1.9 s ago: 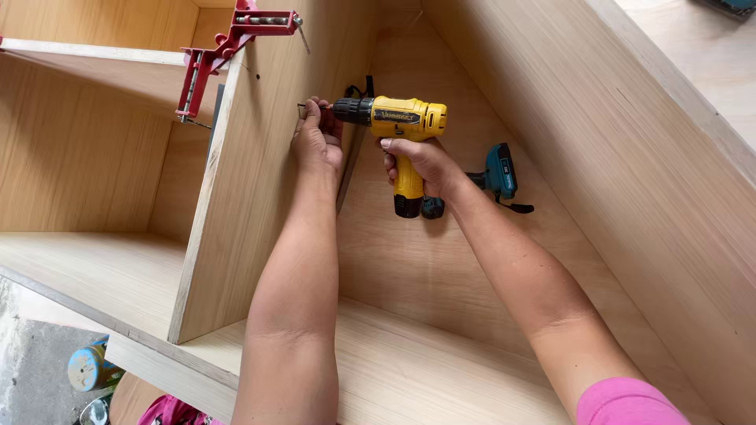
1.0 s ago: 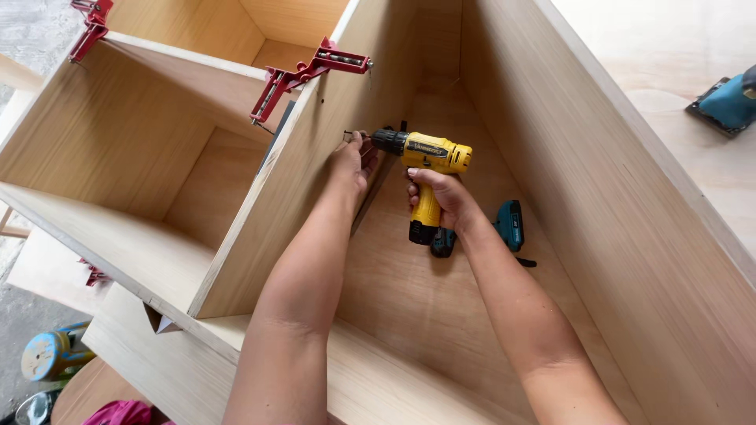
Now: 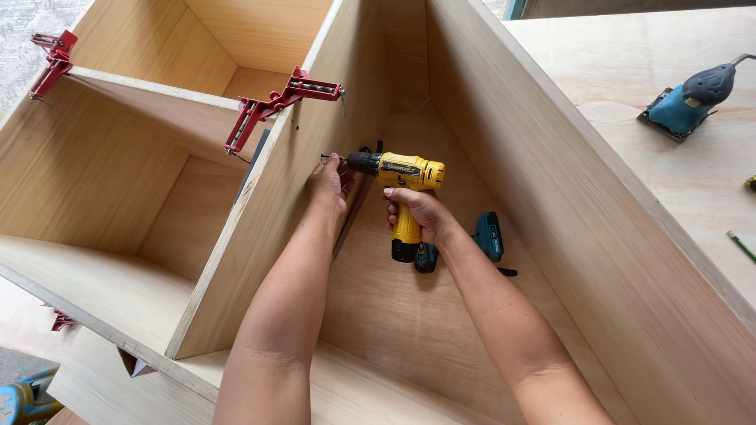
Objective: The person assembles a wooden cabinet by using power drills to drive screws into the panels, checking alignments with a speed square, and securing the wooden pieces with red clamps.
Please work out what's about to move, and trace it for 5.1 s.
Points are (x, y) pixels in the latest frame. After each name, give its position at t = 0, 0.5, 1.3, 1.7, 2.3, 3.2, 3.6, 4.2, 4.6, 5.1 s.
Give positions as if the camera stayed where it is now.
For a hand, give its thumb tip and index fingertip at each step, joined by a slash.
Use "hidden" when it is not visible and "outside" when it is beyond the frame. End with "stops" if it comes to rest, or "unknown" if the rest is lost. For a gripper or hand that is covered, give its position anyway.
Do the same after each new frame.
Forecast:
left hand: (334, 154)/(340, 158) (335, 156)/(339, 162) (301, 118)/(288, 99) (301, 134)/(280, 102) (303, 129)/(281, 101) stops

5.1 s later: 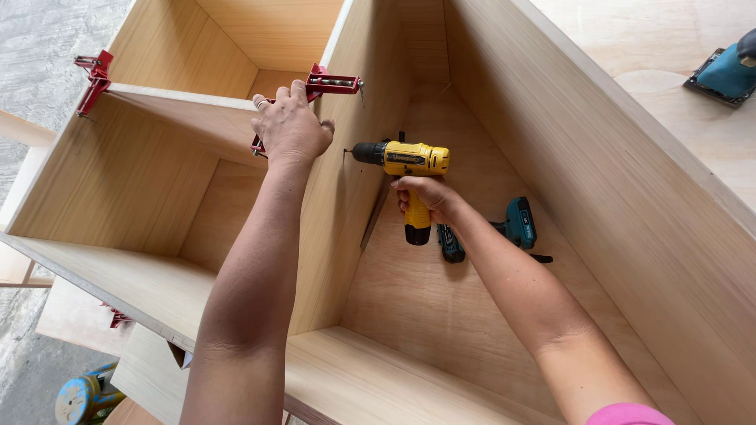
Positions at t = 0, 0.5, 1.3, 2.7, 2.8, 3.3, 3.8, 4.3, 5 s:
yellow cordless drill: (412, 164) (415, 160) (410, 275) (410, 293) stops
triangular metal speed square: hidden hidden (269, 189) (269, 189) (269, 189) (269, 189) (269, 189) (254, 172) (181, 224)
left hand: (325, 124)/(302, 99) (326, 123)/(301, 96) (341, 153)/(321, 121) (321, 360)/(320, 371) (313, 361)/(317, 371) outside outside (254, 197)/(261, 210) (188, 242)/(188, 251)
right hand: (393, 182)/(406, 193) (397, 185)/(401, 183) (430, 295)/(421, 278) outside/(364, 404) outside/(366, 407) outside (215, 400)/(204, 387) (287, 202)/(264, 165) (267, 192)/(240, 161)

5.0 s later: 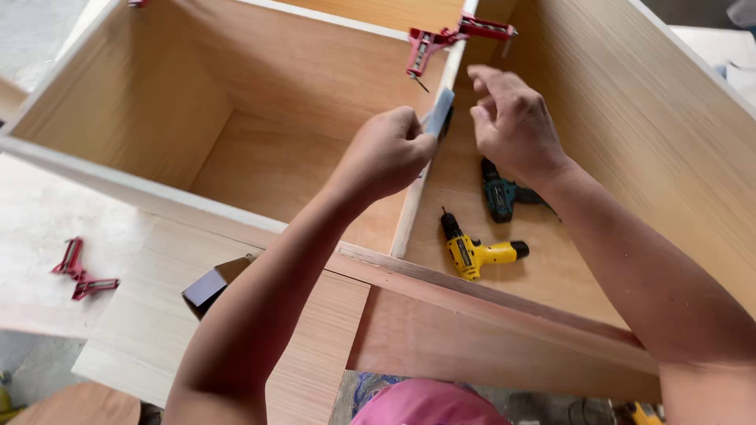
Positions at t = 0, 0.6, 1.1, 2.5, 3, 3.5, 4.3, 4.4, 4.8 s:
triangular metal speed square: (438, 116) (523, 93) (509, 160) (542, 160) (541, 166) (548, 144) (523, 121) (513, 123) (499, 131)
combination square with black head: hidden hidden (451, 132) (495, 128) stops
left hand: (419, 142)/(413, 152) (504, 152)/(515, 149) (487, 219)/(486, 218) (490, 222)/(496, 229) (486, 220)/(491, 225) (479, 179)/(478, 182) (499, 160)/(478, 159) (474, 176)/(465, 167) (471, 183)/(457, 182)
right hand: (481, 107)/(470, 70) (547, 160)/(538, 156) (435, 193)/(439, 190) (440, 175)/(432, 159) (436, 198)/(433, 206) (488, 177)/(474, 169) (481, 171)/(476, 167) (475, 172)/(468, 164) (443, 173)/(443, 168)

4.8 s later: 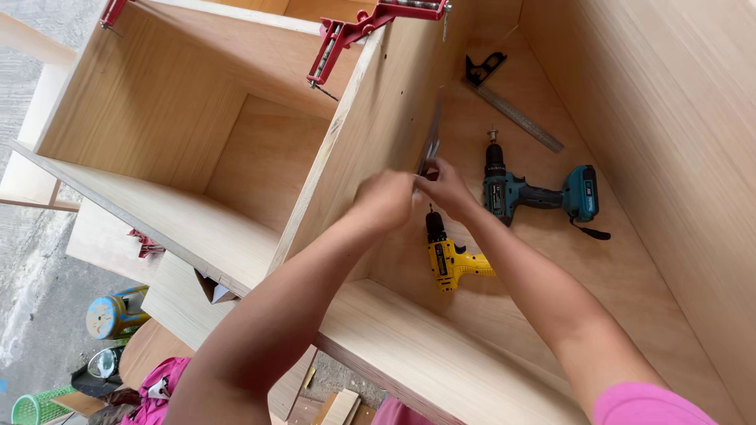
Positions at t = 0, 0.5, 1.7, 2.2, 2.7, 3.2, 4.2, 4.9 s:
teal cordless drill: (528, 195) (528, 195) (528, 195) (528, 195) (528, 195) (504, 194) (495, 184) (490, 180)
triangular metal speed square: (431, 144) (412, 156) (412, 154) (412, 155) stops
left hand: (417, 197)/(408, 192) (299, 89)/(309, 89) (354, 117)/(334, 137) (352, 115)/(333, 136) (354, 117)/(333, 138) (356, 128)/(332, 142) (352, 127)/(330, 142) (350, 127)/(330, 143)
right hand: (411, 174)/(422, 164) (402, 186)/(412, 170) (400, 182)/(413, 169) (400, 181)/(414, 163) (407, 186)/(416, 164) (507, 212)/(511, 171) (479, 165)/(478, 177) (475, 159)/(474, 173)

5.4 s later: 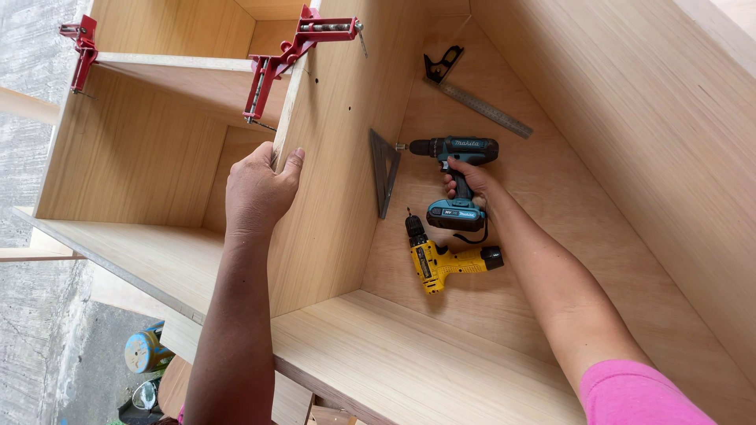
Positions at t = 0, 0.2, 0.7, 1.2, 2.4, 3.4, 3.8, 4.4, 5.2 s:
teal cordless drill: (461, 176) (461, 176) (458, 176) (458, 177) (458, 177) (453, 176) (453, 178) (447, 180) (443, 181)
triangular metal speed square: (384, 169) (384, 169) (384, 169) (384, 169) (372, 232) (362, 243) stops
left hand: (298, 151)/(284, 169) (297, 152)/(284, 170) (296, 152)/(282, 170) (297, 151)/(283, 166) (373, 202)/(370, 203) (271, 51)/(263, 49) (272, 49)/(268, 48) (277, 54)/(255, 45) (304, 60)/(273, 49)
right hand: (444, 157)/(445, 172) (443, 158)/(445, 172) (439, 160)/(444, 171) (438, 161)/(443, 171) (438, 161)/(441, 172) (435, 161)/(434, 168) (434, 164)/(436, 172) (428, 167)/(428, 172) (423, 168)/(424, 172)

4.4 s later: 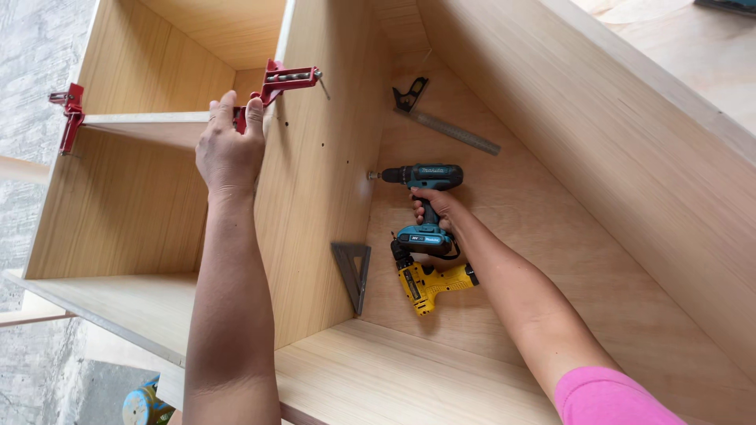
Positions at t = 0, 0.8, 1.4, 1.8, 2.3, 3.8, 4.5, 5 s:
teal cordless drill: (429, 201) (425, 202) (425, 202) (425, 201) (426, 201) (427, 204) (458, 177) (466, 216)
left hand: (253, 102)/(234, 96) (278, 106)/(250, 98) (277, 105)/(248, 96) (278, 105)/(249, 96) (279, 105)/(249, 95) (283, 105)/(254, 96) (273, 102)/(261, 105) (298, 186)/(272, 168)
right hand: (409, 191)/(410, 195) (405, 192)/(407, 195) (406, 192)/(406, 196) (406, 191)/(406, 196) (406, 192)/(406, 195) (409, 195)/(412, 198) (455, 191)/(458, 190) (475, 224)/(452, 201)

